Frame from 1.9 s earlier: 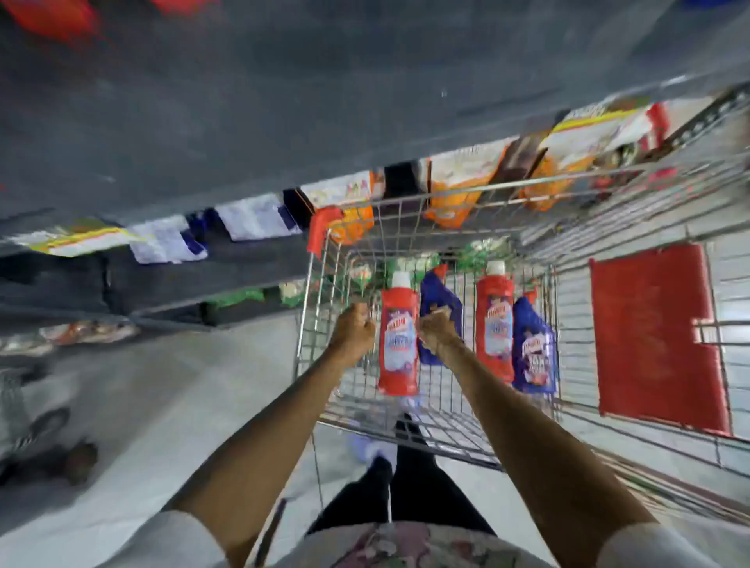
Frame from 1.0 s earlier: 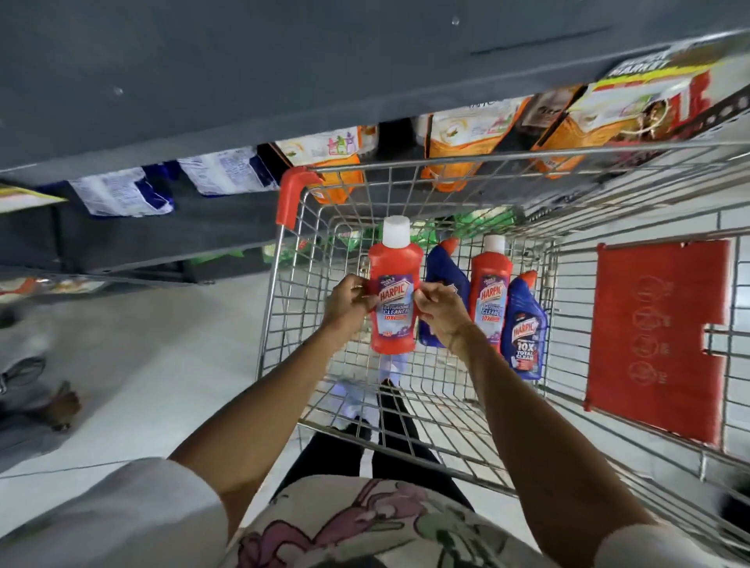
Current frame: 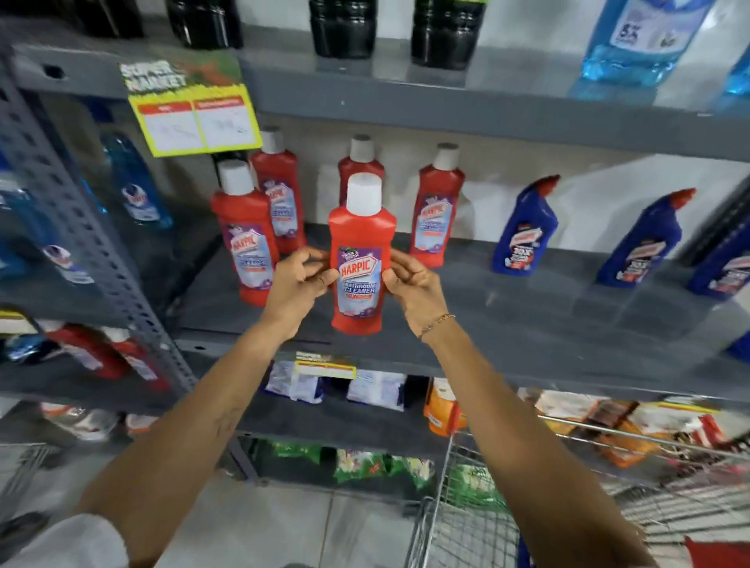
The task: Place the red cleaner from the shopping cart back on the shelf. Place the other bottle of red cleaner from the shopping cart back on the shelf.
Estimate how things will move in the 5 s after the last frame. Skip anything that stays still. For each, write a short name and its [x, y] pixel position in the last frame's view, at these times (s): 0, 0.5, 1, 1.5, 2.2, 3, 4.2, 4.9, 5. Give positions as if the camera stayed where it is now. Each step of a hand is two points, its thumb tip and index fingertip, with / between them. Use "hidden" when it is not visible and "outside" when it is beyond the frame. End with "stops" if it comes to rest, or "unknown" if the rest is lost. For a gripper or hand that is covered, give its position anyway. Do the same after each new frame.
red Harpic bottle with white cap: [360, 260] [326, 247] [310, 247] stops
red Harpic bottle with white cap: [590, 555] [590, 555] [590, 555] [590, 555] outside [615, 465] [404, 260] [387, 260] [387, 260]
left hand: [332, 270]/[327, 261] [298, 255]/[299, 247] [378, 303]/[380, 303] [571, 499]/[559, 501] [605, 538]/[572, 528] [648, 448]/[620, 408] [410, 235]/[395, 210] [505, 394]/[506, 398] [505, 440]/[511, 441]
right hand: [378, 277]/[380, 256] [342, 260]/[346, 247] [414, 316]/[414, 317] [641, 561]/outside outside [581, 534]/[575, 500] [395, 321]/[402, 301] [525, 414]/[523, 419] [558, 455]/[556, 461]

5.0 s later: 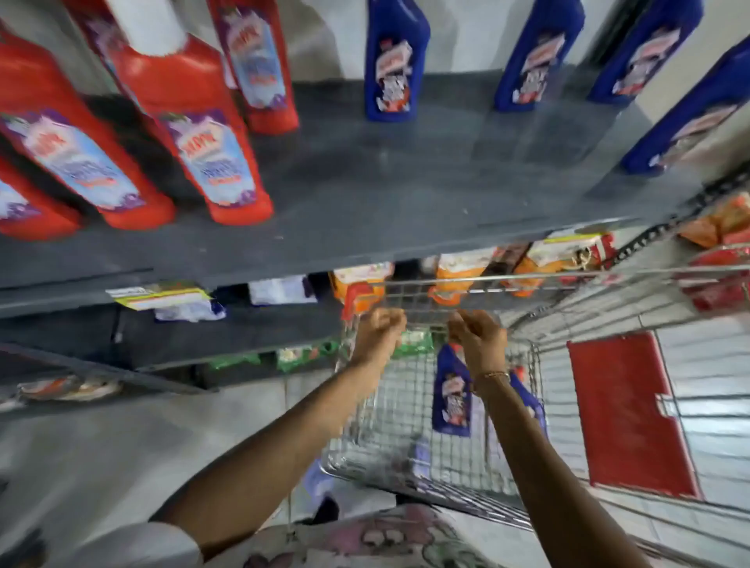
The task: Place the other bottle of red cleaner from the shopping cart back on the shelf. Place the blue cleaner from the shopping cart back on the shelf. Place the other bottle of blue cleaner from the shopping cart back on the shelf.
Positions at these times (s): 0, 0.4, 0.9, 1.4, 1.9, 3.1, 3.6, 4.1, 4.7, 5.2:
blue Harpic bottle with red nozzle: [452, 390] [452, 390] [466, 404] [504, 304] [435, 152] [416, 162] stops
blue Harpic bottle with red nozzle: [529, 404] [529, 404] [529, 404] [529, 404] [529, 404] [529, 404] [537, 423] [536, 427] [536, 352] [536, 236]
left hand: [408, 328]/[413, 329] [452, 390]/[450, 401] [465, 396]/[456, 397] [491, 313]/[488, 291] [419, 168]/[418, 141] [523, 339]/[516, 338] [537, 393]/[512, 399] [534, 397]/[515, 392] [547, 337]/[530, 310] [555, 213]/[536, 176]

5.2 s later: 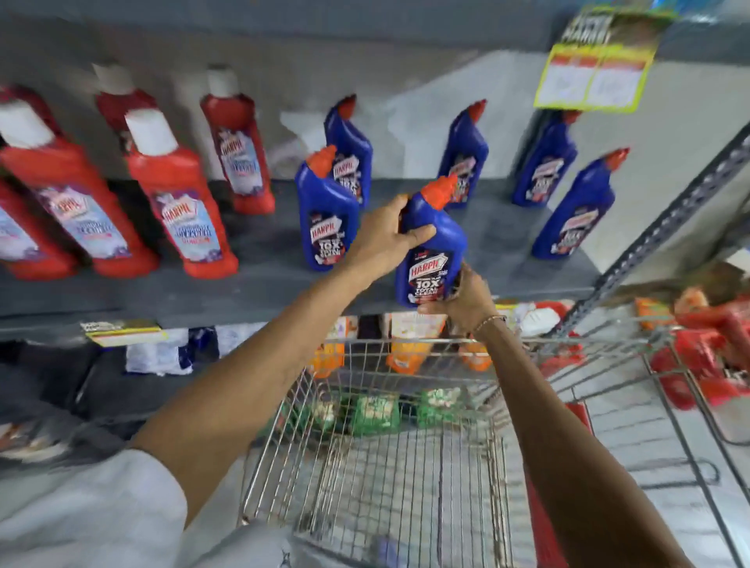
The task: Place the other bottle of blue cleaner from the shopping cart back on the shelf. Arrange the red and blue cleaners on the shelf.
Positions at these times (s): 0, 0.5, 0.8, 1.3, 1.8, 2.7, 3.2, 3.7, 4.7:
red Harpic bottle with white cap: [76, 203] [76, 203] [76, 203] [76, 203] [76, 203] [76, 203] [76, 203] [51, 171] [106, 168]
red Harpic bottle with white cap: [182, 204] [182, 204] [182, 204] [182, 204] [182, 204] [182, 204] [182, 204] [168, 172] [206, 164]
blue Harpic bottle with red nozzle: [327, 217] [327, 217] [327, 217] [315, 179] [333, 180] [354, 174] stops
blue Harpic bottle with red nozzle: [430, 249] [446, 169] [445, 166] [441, 171] [458, 170] [487, 169] stops
left hand: [430, 226]/[419, 198] [441, 153]/[433, 125] [440, 151]/[429, 121] [342, 218]/[297, 196] [349, 217]/[321, 204] [364, 214]/[337, 199] [275, 225]/[273, 226] [118, 234]/[47, 219] [136, 232]/[109, 214]
right hand: [416, 304]/[435, 265] [424, 234]/[443, 201] [424, 229]/[444, 194] [430, 225]/[446, 195] [452, 219]/[464, 189] [481, 222]/[490, 191] [389, 238]/[388, 234] [203, 237]/[230, 201] [227, 233]/[240, 201]

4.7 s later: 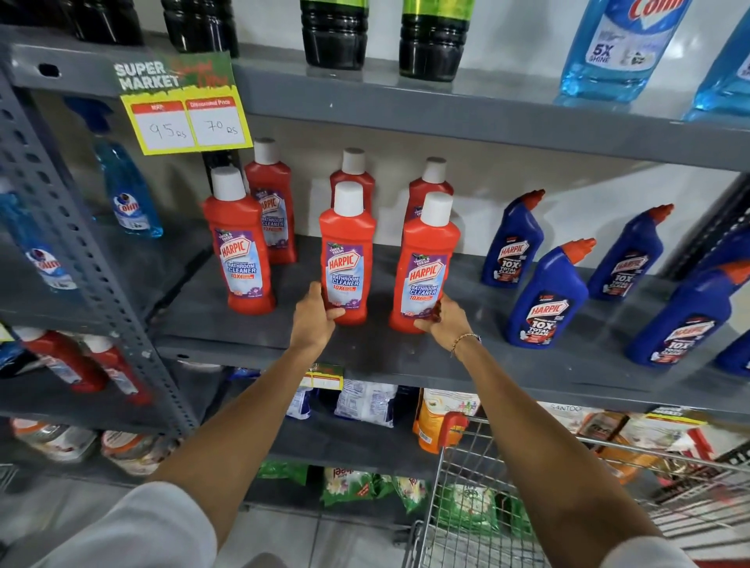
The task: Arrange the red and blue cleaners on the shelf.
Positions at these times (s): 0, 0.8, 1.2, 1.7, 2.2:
left hand: [343, 312]/[326, 292] [379, 332]/[375, 336] [467, 385]/[453, 354] stops
right hand: [413, 326]/[425, 299] [465, 333]/[462, 330] [574, 339]/[578, 328] [542, 336]/[550, 319] [535, 332]/[543, 314]

